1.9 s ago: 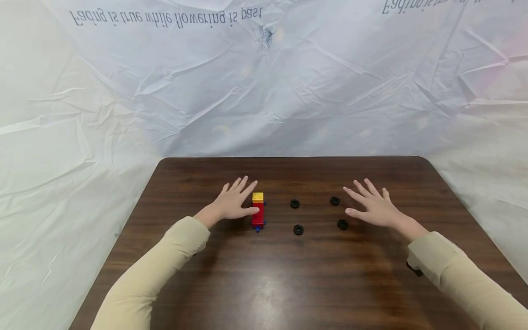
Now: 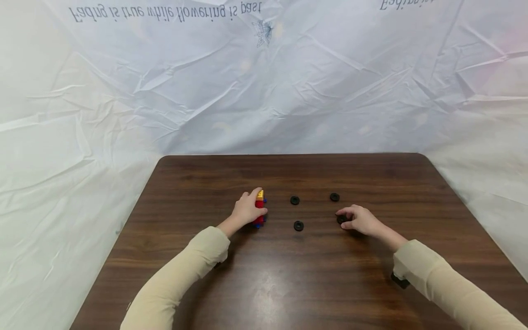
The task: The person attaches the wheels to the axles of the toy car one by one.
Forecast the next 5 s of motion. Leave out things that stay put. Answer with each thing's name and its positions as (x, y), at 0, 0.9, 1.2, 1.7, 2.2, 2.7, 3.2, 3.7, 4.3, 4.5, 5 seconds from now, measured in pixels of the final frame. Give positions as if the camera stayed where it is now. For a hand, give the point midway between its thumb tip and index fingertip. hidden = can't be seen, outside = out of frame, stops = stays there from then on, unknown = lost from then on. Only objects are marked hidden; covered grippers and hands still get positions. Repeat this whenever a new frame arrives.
red, yellow and blue toy car: (260, 208) (253, 201) (251, 201) (257, 204) (263, 208) (267, 210) stops
black toy wheel: (342, 219) (331, 202) (321, 198) (307, 205) (292, 213) (282, 218) (279, 219) stops
left hand: (265, 199) (252, 191) (250, 192) (255, 194) (261, 197) (266, 200) stops
right hand: (342, 221) (332, 202) (322, 199) (307, 206) (291, 216) (282, 221) (277, 224) stops

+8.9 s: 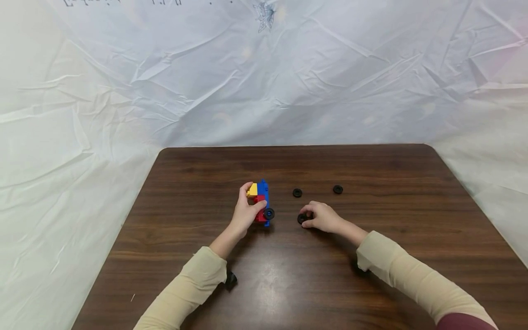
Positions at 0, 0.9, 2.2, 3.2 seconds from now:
black toy wheel: (303, 218) (302, 196) (280, 191) (277, 193)
left hand: (260, 192) (261, 194) (266, 195) (269, 198)
right hand: (303, 222) (304, 198) (280, 193) (277, 196)

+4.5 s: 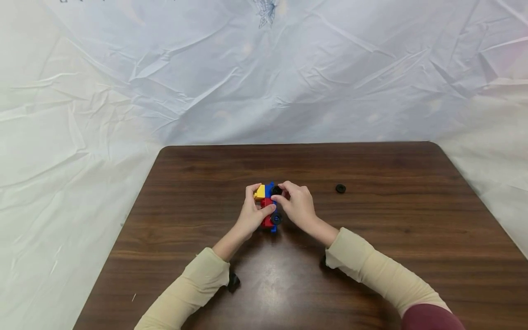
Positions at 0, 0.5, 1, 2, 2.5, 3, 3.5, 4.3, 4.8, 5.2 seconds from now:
black toy wheel: (276, 218) (276, 217) (276, 216) (263, 214) (262, 216) hidden hidden hidden hidden hidden
black toy wheel: (276, 191) (276, 190) (276, 190) (282, 197) (281, 200) (281, 210) (281, 214) hidden hidden hidden
left hand: (269, 196) (268, 195) (269, 195) (267, 194) (268, 197) (273, 204) (275, 207) (267, 201) stops
right hand: (276, 194) (275, 193) (276, 193) (282, 200) (284, 199) (282, 200) (281, 205) (292, 205) (292, 205) (294, 201)

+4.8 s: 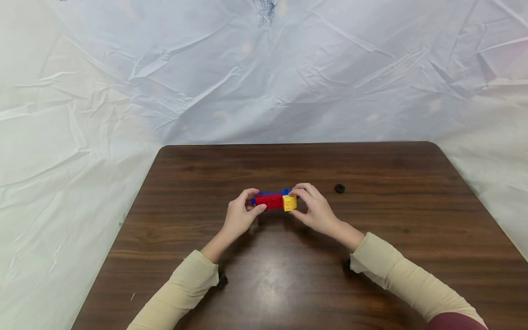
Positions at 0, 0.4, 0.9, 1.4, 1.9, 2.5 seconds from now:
red, yellow and blue toy car: (276, 201) (275, 201) (276, 203) (274, 202) (267, 201) (262, 202)
left hand: (263, 200) (263, 200) (262, 199) (264, 194) (264, 189) (261, 190)
right hand: (291, 205) (293, 201) (293, 207) (286, 215) (279, 216) (282, 214)

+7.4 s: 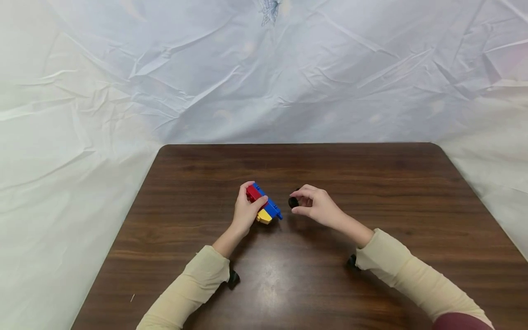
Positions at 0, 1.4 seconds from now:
black toy wheel: (294, 203) (280, 209)
right hand: (293, 205) (279, 212)

